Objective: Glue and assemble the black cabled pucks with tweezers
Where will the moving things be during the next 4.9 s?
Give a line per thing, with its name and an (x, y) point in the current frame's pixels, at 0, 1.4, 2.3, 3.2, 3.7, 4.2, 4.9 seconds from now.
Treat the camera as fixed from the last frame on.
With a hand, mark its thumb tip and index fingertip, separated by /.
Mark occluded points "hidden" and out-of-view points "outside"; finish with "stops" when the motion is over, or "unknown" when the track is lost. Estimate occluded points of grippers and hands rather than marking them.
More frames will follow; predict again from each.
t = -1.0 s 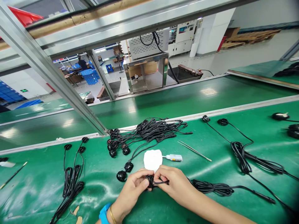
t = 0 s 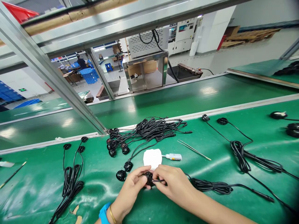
right hand: (159, 182)/(155, 180) (158, 177)/(158, 181) (158, 177)/(156, 180) (158, 175)/(157, 180) (158, 175)/(157, 179) (159, 175)/(156, 177) (159, 181)/(154, 179)

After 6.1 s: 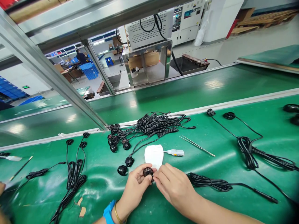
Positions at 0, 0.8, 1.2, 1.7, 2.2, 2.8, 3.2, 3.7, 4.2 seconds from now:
left hand: (153, 175)/(153, 165) (153, 180)/(153, 164) (155, 180)/(153, 163) (155, 182)/(154, 166) (155, 180)/(153, 165) (154, 181)/(153, 166) (153, 178)/(152, 166) (153, 179)/(152, 165) (151, 175)/(152, 166)

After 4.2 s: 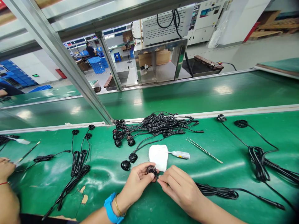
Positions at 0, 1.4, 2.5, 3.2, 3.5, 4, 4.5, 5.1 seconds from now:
small white glue bottle: (181, 154) (181, 154) (181, 155) (181, 149) (181, 152) (180, 156) (188, 153) (185, 166)
right hand: (162, 179)/(160, 182) (163, 173)/(159, 175) (180, 157)/(178, 152) (178, 150)/(177, 145) (178, 154)/(177, 148) (176, 157)/(174, 151) (183, 153)/(181, 151) (180, 165)/(177, 163)

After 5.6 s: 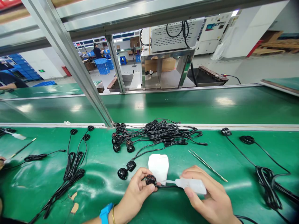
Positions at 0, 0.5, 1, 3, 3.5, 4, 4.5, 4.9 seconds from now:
black cabled puck: (151, 181) (154, 187) (153, 185) hidden (149, 181) (148, 182) stops
small white glue bottle: (191, 185) (182, 168) stops
metal tweezers: (207, 166) (207, 166) (207, 166) (207, 166) (203, 161) (180, 190) (174, 195) (169, 187)
left hand: (157, 185)/(153, 177) (160, 192)/(156, 184) (159, 191)/(156, 181) unknown
right hand: (186, 184)/(183, 180) (179, 168)/(176, 162) (181, 177)/(178, 171) unknown

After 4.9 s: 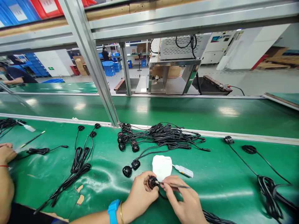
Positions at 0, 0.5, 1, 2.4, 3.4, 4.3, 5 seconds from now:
metal tweezers: (174, 185) (172, 185) (167, 191) (166, 188) (170, 185) (165, 189) (183, 178)
left hand: (158, 190)/(159, 180) (158, 189)/(160, 181) (158, 193)/(162, 185) (159, 193)/(164, 186) (158, 192)/(163, 186) (159, 194)/(164, 186) (158, 194)/(160, 180)
right hand: (168, 186)/(165, 185) (167, 187)/(163, 187) (167, 191)/(159, 194) (166, 193)/(159, 194) (168, 189)/(161, 189) (165, 193)/(157, 193) (177, 180)/(173, 179)

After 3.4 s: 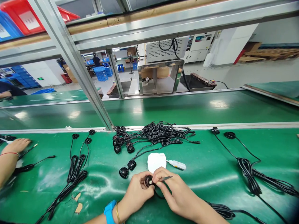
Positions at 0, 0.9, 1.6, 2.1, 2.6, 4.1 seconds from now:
metal tweezers: (163, 179) (159, 183) (174, 171) (163, 183) hidden (187, 151)
left hand: (154, 188)/(158, 182) (154, 190)/(159, 182) (154, 190)/(156, 176) (154, 191)/(159, 183) (157, 194)/(158, 189) (154, 189)/(154, 177)
right hand: (161, 183)/(154, 184) (158, 187)/(151, 188) (168, 174)/(165, 173) (160, 185)/(154, 188) (159, 188)/(151, 193) (181, 159)/(177, 158)

